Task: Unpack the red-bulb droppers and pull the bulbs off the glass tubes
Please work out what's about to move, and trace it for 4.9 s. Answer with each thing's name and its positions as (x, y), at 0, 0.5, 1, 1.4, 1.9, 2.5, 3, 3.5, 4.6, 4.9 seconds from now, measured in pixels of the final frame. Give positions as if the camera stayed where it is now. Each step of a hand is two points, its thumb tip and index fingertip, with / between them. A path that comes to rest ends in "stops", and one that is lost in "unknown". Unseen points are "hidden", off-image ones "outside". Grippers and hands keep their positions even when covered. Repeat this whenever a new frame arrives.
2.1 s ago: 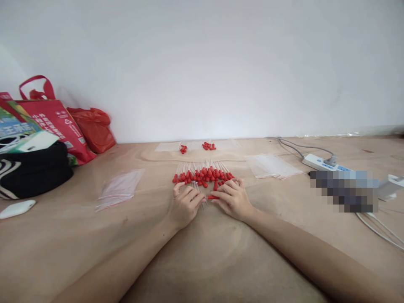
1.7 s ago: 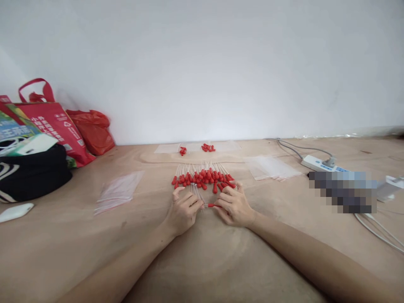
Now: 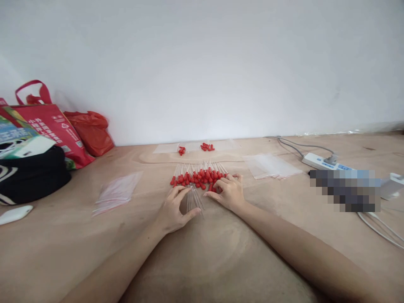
red rubber bulb: hidden hidden (196, 175) (203, 179) (213, 201) (210, 208) (210, 212) (222, 199) (233, 186) (233, 187)
clear glass tube: hidden hidden hidden hidden (201, 202) (200, 209) (200, 212) (189, 201) (181, 201) (182, 202)
left hand: (198, 209)/(193, 190) (200, 212)/(201, 193) (191, 212)/(198, 194) (192, 215)/(200, 194) (196, 206)/(202, 201) (199, 206)/(200, 208) (199, 210)/(198, 212) (186, 202)/(187, 203) (179, 196)/(179, 193) (178, 195)/(179, 192)
right hand: (206, 190)/(218, 191) (214, 178)/(217, 179) (198, 179)/(196, 174) (204, 179)/(202, 175) (221, 205)/(214, 201) (208, 211)/(211, 208) (211, 216)/(216, 216) (220, 201)/(223, 203) (235, 178)/(234, 180) (232, 176)/(233, 181)

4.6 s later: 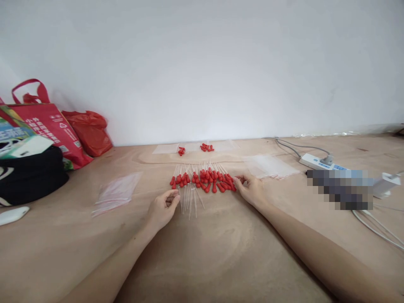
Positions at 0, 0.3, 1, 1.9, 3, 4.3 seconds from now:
red rubber bulb: hidden hidden (214, 198) (210, 208) (232, 190) (236, 184)
clear glass tube: hidden hidden (202, 202) (201, 209) (186, 202) (178, 200)
left hand: (180, 196)/(179, 193) (179, 195)/(180, 192) (196, 202)/(201, 193) (200, 206)/(201, 208) (180, 202)/(181, 204) (174, 195)/(174, 191)
right hand: (235, 178)/(234, 180) (232, 176)/(233, 181) (221, 198)/(220, 199) (217, 207)/(214, 208) (234, 193)/(230, 192) (237, 180)/(236, 185)

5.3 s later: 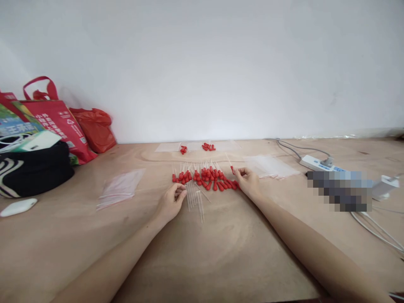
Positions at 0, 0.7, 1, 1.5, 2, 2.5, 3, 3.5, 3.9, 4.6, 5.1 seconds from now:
red rubber bulb: (233, 170) (209, 204) (209, 206) (235, 188) (233, 187) (238, 186) hidden hidden hidden hidden hidden
clear glass tube: (229, 160) (200, 205) (200, 207) (183, 189) (185, 196) hidden hidden hidden hidden hidden hidden
red rubber bulb: hidden hidden hidden hidden hidden hidden (225, 174) (229, 184) (217, 202) (210, 209) (227, 196)
clear glass tube: hidden hidden hidden hidden hidden hidden hidden (222, 175) (205, 200) (201, 208) (166, 206)
left hand: (185, 191)/(185, 190) (202, 204)/(205, 202) (204, 206)/(206, 205) (176, 192)/(179, 191) (177, 197)/(180, 188) (182, 195)/(181, 188) (188, 195)/(189, 188) (184, 192)/(186, 185) (200, 207)/(205, 199) (201, 206)/(203, 210) (156, 183)/(155, 187)
right hand: (235, 169)/(235, 175) (212, 206)/(215, 206) (209, 208)/(209, 205) (237, 189)/(236, 187) (226, 184)/(229, 185) (232, 168)/(234, 173) (222, 174)/(227, 180) (231, 187)/(233, 190) (220, 203)/(217, 195) (213, 209)/(216, 212) (225, 198)/(225, 197)

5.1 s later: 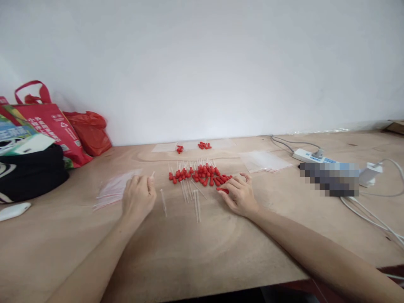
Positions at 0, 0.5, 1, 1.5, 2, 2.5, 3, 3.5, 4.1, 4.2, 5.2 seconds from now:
red rubber bulb: (223, 190) (228, 186) (232, 181) hidden hidden hidden hidden hidden hidden hidden hidden
clear glass tube: (163, 203) (156, 207) (175, 196) (174, 197) (174, 197) hidden hidden hidden hidden hidden hidden
red rubber bulb: hidden hidden hidden hidden hidden hidden hidden (218, 171) (224, 184) (220, 187) (209, 200)
clear glass tube: hidden hidden hidden hidden hidden hidden hidden (214, 164) (210, 176) (205, 183) (200, 201)
left hand: (153, 180)/(152, 185) (155, 189)/(146, 194) (176, 190)/(174, 185) (157, 186)/(151, 187) (171, 193)/(169, 191) (201, 228)/(197, 188) (203, 206)/(201, 185) (201, 204)/(201, 185) (196, 205)/(193, 178) (195, 204)/(191, 177) (198, 198)/(199, 201)
right hand: (221, 191)/(221, 191) (224, 185)/(226, 186) (229, 180)/(229, 181) (233, 171)/(236, 170) (231, 169)/(231, 175) (233, 170)/(233, 174) (225, 166)/(226, 169) (217, 167)/(220, 173) (225, 187)/(224, 187) (223, 190)/(222, 189) (209, 201)/(208, 199)

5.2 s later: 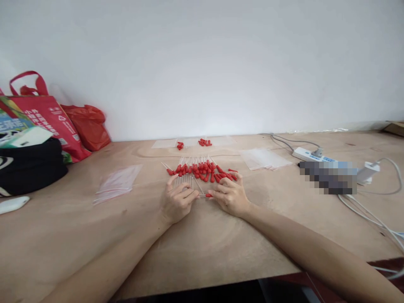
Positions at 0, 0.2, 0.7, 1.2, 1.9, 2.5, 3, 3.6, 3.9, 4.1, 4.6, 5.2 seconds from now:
red rubber bulb: (209, 195) (219, 190) (235, 171) (236, 172) hidden hidden hidden hidden hidden hidden hidden hidden
clear glass tube: (201, 196) (192, 190) (182, 181) (187, 184) hidden hidden hidden hidden hidden hidden hidden hidden
red rubber bulb: hidden hidden hidden hidden hidden (225, 165) (215, 193) (208, 195) (207, 199) (209, 200) (232, 171) (233, 172)
clear glass tube: hidden hidden hidden hidden hidden (218, 159) (201, 187) (200, 195) (199, 199) (200, 201) (179, 181) (191, 185)
left hand: (198, 194)/(199, 196) (188, 191)/(190, 194) (178, 181)/(183, 172) (188, 186)/(188, 176) (183, 211)/(181, 175) (183, 209)/(179, 175) (195, 191)/(191, 183) (199, 194)/(200, 196) (196, 196)/(197, 200) (195, 197)/(197, 201) (176, 183)/(182, 171) (189, 185)/(195, 176)
right hand: (209, 196)/(208, 194) (221, 189)/(217, 191) (233, 172)/(233, 169) (232, 171)/(234, 172) (219, 166)/(223, 169) (223, 165)/(229, 169) (219, 194)/(219, 193) (209, 198)/(207, 193) (210, 200)/(212, 200) (211, 201)/(213, 203) (233, 173)/(229, 169) (231, 173)/(231, 172)

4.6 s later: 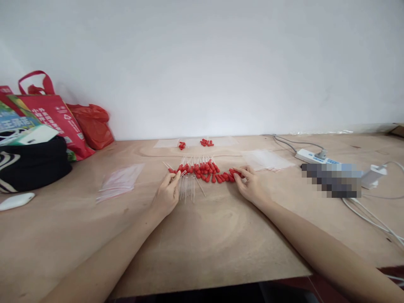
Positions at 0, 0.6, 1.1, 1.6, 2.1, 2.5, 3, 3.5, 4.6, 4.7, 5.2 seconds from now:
clear glass tube: (181, 181) (192, 185) hidden hidden hidden hidden hidden hidden hidden hidden hidden
red rubber bulb: hidden hidden hidden hidden (212, 165) (217, 189) (215, 191) (214, 197) (231, 174) (232, 174) hidden
clear glass tube: hidden hidden hidden hidden hidden (203, 189) (205, 192) (205, 197) (190, 184) stops
left hand: (177, 182)/(184, 171) (190, 185)/(196, 176) (196, 194)/(195, 183) (195, 198)/(193, 180) (186, 188)/(189, 175) (194, 189)/(199, 178) (204, 191)/(206, 191) (203, 195)/(203, 197) (186, 186)/(191, 180) (184, 184)/(190, 175) (186, 184)/(190, 179)
right hand: (235, 174)/(231, 170) (233, 174)/(233, 173) (231, 176)/(228, 175) (220, 169)/(220, 169) (208, 162)/(210, 166) (223, 190)/(219, 187) (216, 194)/(214, 189) (219, 199)/(219, 200) (234, 178)/(230, 176) (233, 176)/(229, 170) (218, 176)/(223, 176)

